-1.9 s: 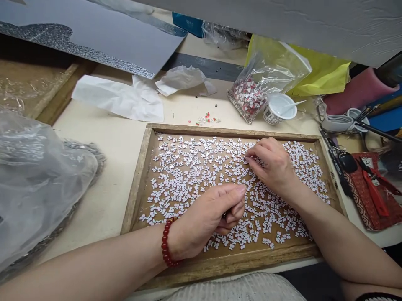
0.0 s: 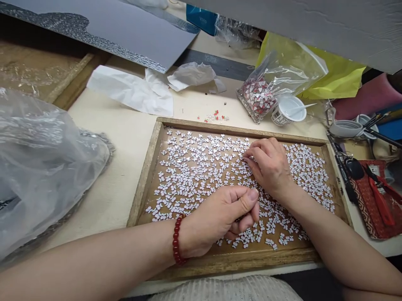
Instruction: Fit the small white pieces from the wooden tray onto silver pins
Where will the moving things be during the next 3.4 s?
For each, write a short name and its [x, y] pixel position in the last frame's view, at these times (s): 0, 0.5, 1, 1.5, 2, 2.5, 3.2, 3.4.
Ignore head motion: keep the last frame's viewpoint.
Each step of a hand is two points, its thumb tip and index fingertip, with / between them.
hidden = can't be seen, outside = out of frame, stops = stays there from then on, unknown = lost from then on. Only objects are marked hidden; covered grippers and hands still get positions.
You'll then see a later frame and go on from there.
bunch of silver pins: [239, 218] [241, 202] [239, 202] [238, 201] [237, 201] [236, 202] [236, 193] [237, 199]
left hand: [262, 191]/[256, 217] [269, 200]/[260, 212] [271, 202]/[259, 212] [263, 190]/[255, 216] [252, 181]/[245, 201] [272, 203]/[258, 215] [262, 187]/[254, 208] [251, 176]/[256, 200]
right hand: [247, 156]/[246, 157] [246, 155]/[247, 157] [247, 155]/[246, 157] [248, 155]/[246, 157] [252, 173]/[251, 174] [262, 208]/[248, 204] [258, 197]/[258, 194] [288, 177]/[291, 177]

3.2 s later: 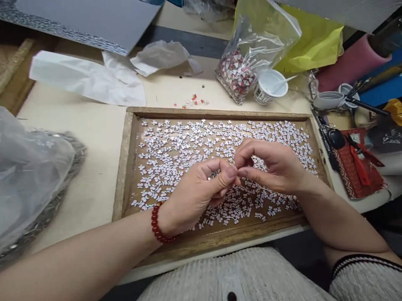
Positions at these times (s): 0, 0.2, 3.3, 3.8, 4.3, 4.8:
left hand: [239, 165]/[234, 186] [228, 156]/[236, 178] [226, 158]/[242, 199] [310, 213]/[299, 202] [372, 204]/[378, 198] [382, 219]/[397, 214]
right hand: [236, 175]/[237, 172] [262, 151]/[264, 150] unknown

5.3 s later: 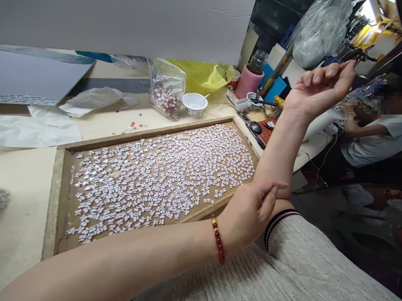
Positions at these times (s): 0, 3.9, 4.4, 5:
small crumpled white tissue: [95, 101] [235, 202] [230, 196] [229, 195]
left hand: [277, 191]/[290, 191] [235, 173]/[231, 183] [207, 199]/[210, 207] [227, 207]/[230, 222]

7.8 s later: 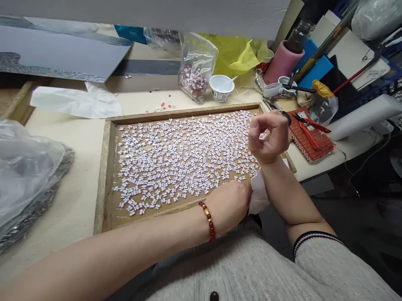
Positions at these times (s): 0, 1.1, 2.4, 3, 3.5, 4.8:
small crumpled white tissue: [259, 192] [255, 189] [251, 189] stops
left hand: [247, 193]/[243, 200] [244, 201]/[249, 192] [237, 201]/[235, 204] [172, 128]/[171, 129] [158, 115]/[160, 126] [167, 125]/[166, 126]
right hand: [253, 124]/[254, 123] [256, 123]/[258, 125] [203, 120]/[202, 122] [199, 120]/[199, 122] [196, 122]/[197, 125] [172, 142]/[165, 137]

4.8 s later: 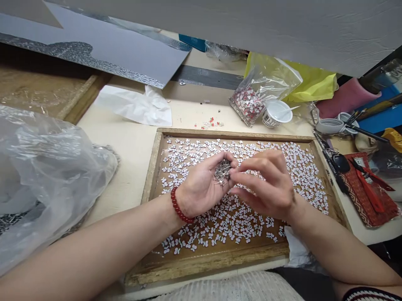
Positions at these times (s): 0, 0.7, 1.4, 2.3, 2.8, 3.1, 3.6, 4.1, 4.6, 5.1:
bunch of silver pins: [222, 171] [227, 181] [219, 178] [221, 174] [226, 173] [225, 172] [226, 172] [227, 175] [227, 177] [227, 172]
left hand: [226, 153]/[231, 159] [246, 167]/[249, 167] [236, 158]/[240, 156] [235, 156]/[238, 167] [229, 154]/[243, 158] [229, 154]/[240, 154] [232, 154]/[240, 154] [235, 159]/[243, 158] [242, 166]/[239, 165] [244, 172]/[241, 171]
right hand: [236, 181]/[233, 176] [248, 164]/[247, 165] [252, 148]/[251, 150] [248, 149]/[247, 151] [252, 153]/[250, 150] [244, 167]/[242, 163] [244, 169]/[240, 165] [243, 167]/[241, 168] [245, 169]/[245, 169] [245, 171]/[243, 168]

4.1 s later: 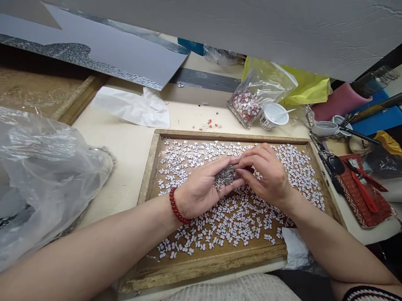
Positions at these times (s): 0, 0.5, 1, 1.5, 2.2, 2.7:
left hand: [233, 160]/[241, 159] [240, 167]/[237, 167] [242, 173]/[239, 172] [230, 155]/[235, 163] [238, 168]/[241, 161] [241, 165]/[244, 166]
right hand: [241, 169]/[239, 169] [243, 170]/[243, 170] [243, 172]/[241, 169] [259, 166]/[262, 166] [375, 154]/[373, 150] outside

